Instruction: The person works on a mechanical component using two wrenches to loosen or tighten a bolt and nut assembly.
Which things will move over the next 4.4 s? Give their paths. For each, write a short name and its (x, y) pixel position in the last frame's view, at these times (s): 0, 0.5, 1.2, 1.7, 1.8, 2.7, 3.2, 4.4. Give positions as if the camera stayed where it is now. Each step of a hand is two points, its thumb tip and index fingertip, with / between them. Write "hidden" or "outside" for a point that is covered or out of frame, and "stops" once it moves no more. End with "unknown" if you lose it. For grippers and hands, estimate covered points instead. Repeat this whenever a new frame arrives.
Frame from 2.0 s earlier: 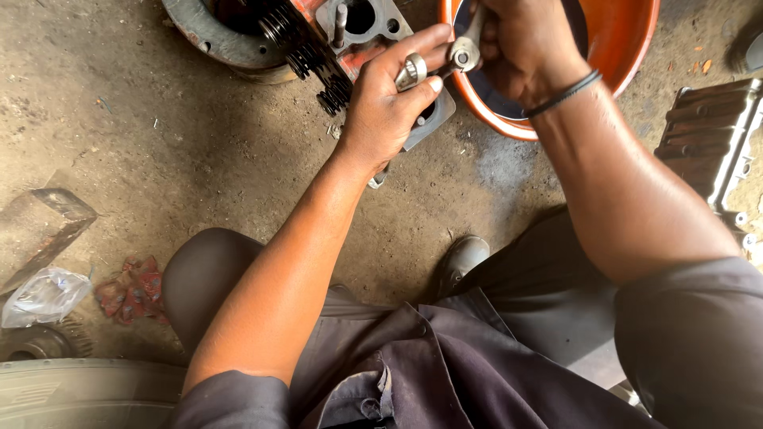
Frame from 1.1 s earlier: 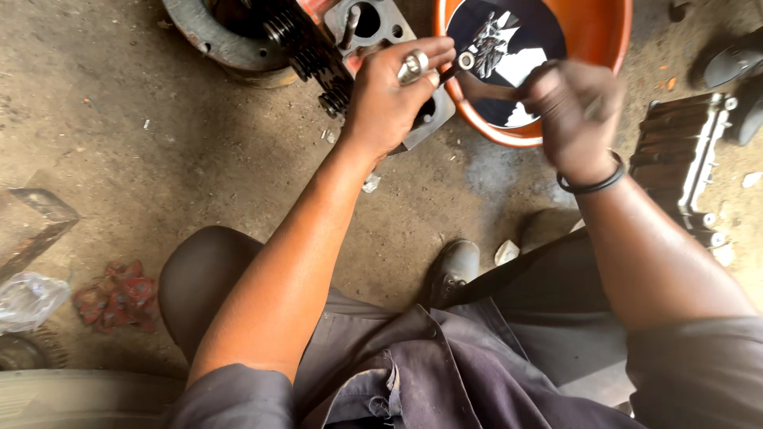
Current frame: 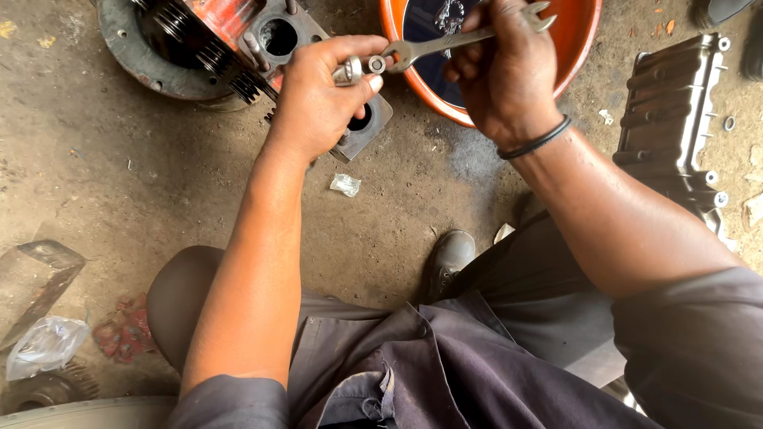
open-end steel wrench: (467, 37) (443, 73) (433, 91) (435, 33) (411, 28) (457, 41) (495, 52) hidden
steel ring spanner: (343, 75) (345, 74) (345, 77) (339, 75) (335, 76) (341, 163) (351, 133) (317, 111)
left hand: (380, 80)/(387, 47) (369, 79)/(385, 40) (360, 80)/(373, 44) (357, 75)/(366, 46) (351, 74)/(360, 47) (374, 140)/(354, 102) (368, 107)/(368, 84) (344, 84)/(344, 69)
right hand: outside/(479, 34) (487, 40)/(442, 71) (484, 67)/(416, 101) outside/(450, 27) outside/(435, 12) (382, 131)/(392, 108) (474, 24)/(461, 62) unknown

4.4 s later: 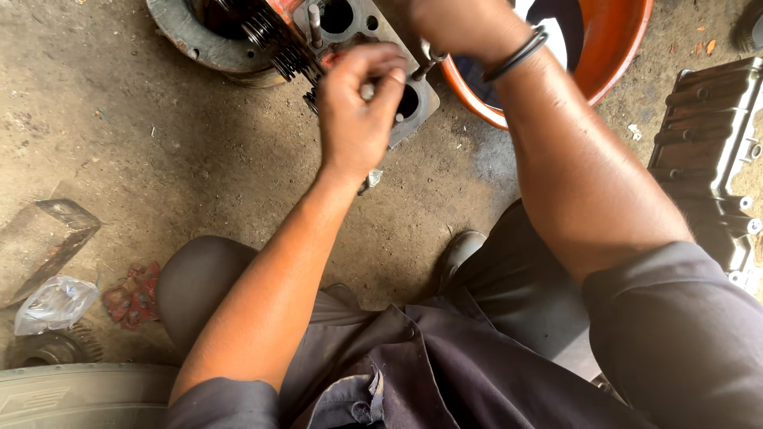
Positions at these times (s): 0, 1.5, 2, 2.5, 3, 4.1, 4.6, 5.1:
open-end steel wrench: hidden (483, 29) outside (361, 24) (364, 25) stops
steel ring spanner: (367, 95) (401, 104) hidden hidden hidden hidden hidden hidden
small hex nut: hidden (446, 65) (442, 62) (438, 60) (434, 56) (435, 61) (439, 58) (484, 32)
left hand: (398, 71)/(401, 55) (439, 90)/(439, 51) (426, 76)/(400, 26) (382, 45)/(379, 64) (388, 49)/(379, 67) (394, 53)/(389, 63) stops

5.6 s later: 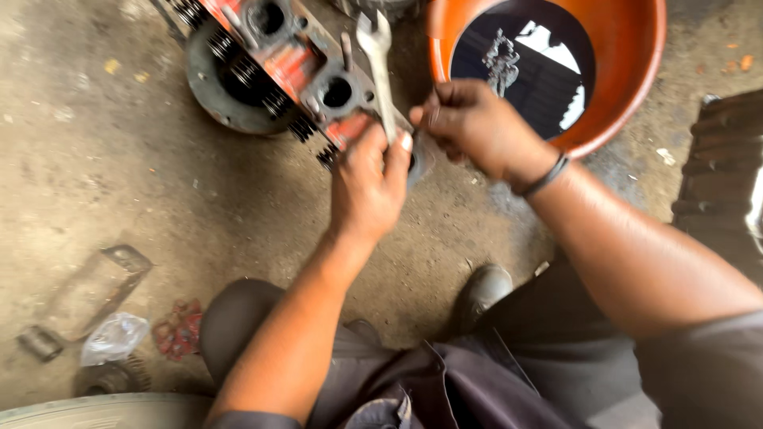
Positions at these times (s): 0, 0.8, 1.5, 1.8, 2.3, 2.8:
open-end steel wrench: (383, 89) (337, 95) outside hidden hidden outside
left hand: (404, 135)/(398, 143) (380, 149)/(379, 155) outside/(703, 46) unknown
right hand: (423, 113)/(429, 119) (533, 277)/(545, 288) outside unknown

